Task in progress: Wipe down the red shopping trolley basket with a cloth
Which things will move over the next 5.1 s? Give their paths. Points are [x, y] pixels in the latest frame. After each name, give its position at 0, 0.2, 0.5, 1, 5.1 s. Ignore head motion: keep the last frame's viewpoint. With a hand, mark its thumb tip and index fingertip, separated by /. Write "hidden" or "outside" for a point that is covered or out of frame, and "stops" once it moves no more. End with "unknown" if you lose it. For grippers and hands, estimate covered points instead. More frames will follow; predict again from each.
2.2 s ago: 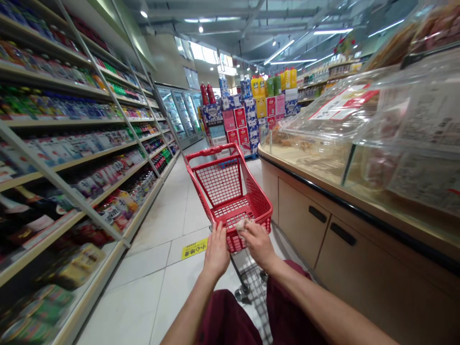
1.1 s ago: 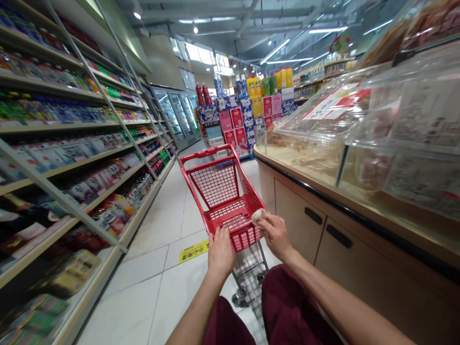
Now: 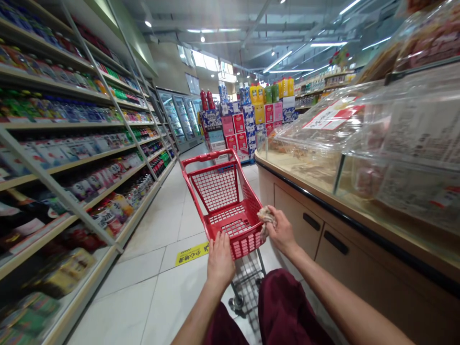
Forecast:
cream patterned cloth: [267, 217] [258, 215] [256, 218] [259, 222] [291, 211]
right hand: [272, 225]/[266, 213] [252, 226]/[249, 221] [256, 229]/[249, 228] [259, 231]/[249, 222] [280, 227]/[277, 214]

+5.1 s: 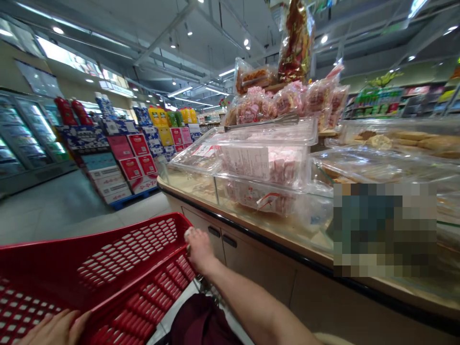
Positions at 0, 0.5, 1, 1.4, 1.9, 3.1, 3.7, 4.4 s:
cream patterned cloth: [189, 235] [175, 244] [150, 260] [163, 248] [188, 236] [191, 233] [167, 248] [159, 254]
right hand: [179, 257]/[175, 244] [178, 261]/[166, 250] [168, 265]/[154, 255] [177, 257]/[161, 249] [181, 252]/[173, 243] [187, 251]/[179, 241] [179, 259]/[166, 249] [177, 261]/[163, 251]

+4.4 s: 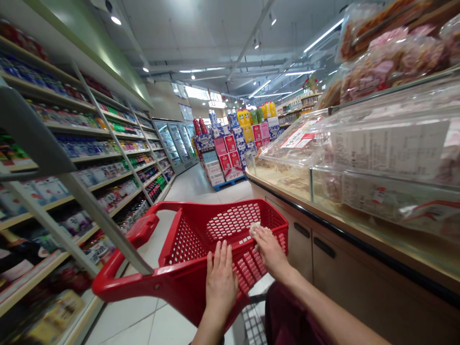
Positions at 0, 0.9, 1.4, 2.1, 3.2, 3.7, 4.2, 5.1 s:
red shopping trolley: [216, 249] [217, 244] [222, 245] [204, 271] [212, 260] [211, 269] [209, 273] [180, 290]
cream patterned cloth: [254, 229] [229, 248] [222, 264] [189, 264] [211, 256] [199, 268] [176, 276] [216, 269]
left hand: [231, 269]/[230, 246] [216, 253]/[225, 239] [210, 265]/[217, 252] [179, 267]/[186, 259] [208, 260]/[208, 260] [195, 267]/[199, 263] [197, 264]/[205, 250] [217, 261]/[216, 249]
right hand: [269, 240]/[258, 228] [245, 233]/[241, 227] [247, 237]/[244, 237] [240, 248]/[239, 249] [247, 249]/[247, 255] [247, 248]/[247, 253] [244, 250]/[245, 253] [230, 260]/[228, 247]

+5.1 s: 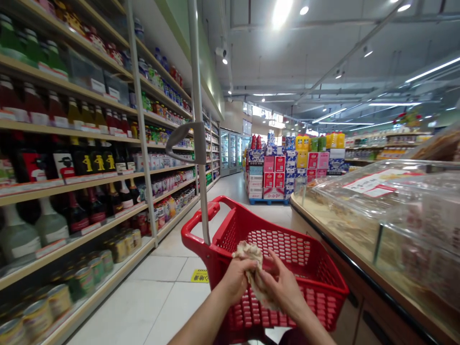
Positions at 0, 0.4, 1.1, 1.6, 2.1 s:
cream patterned cloth: [254, 269] [282, 299] [235, 297] [242, 287] [249, 302]
left hand: [259, 262]/[259, 254] [248, 257]/[244, 245] [235, 267]/[236, 264] [226, 268]/[220, 247] [218, 291]/[222, 297]
right hand: [266, 270]/[265, 258] [280, 265]/[280, 266] [271, 282]/[255, 279] [261, 270]/[263, 253] [269, 284]/[268, 287]

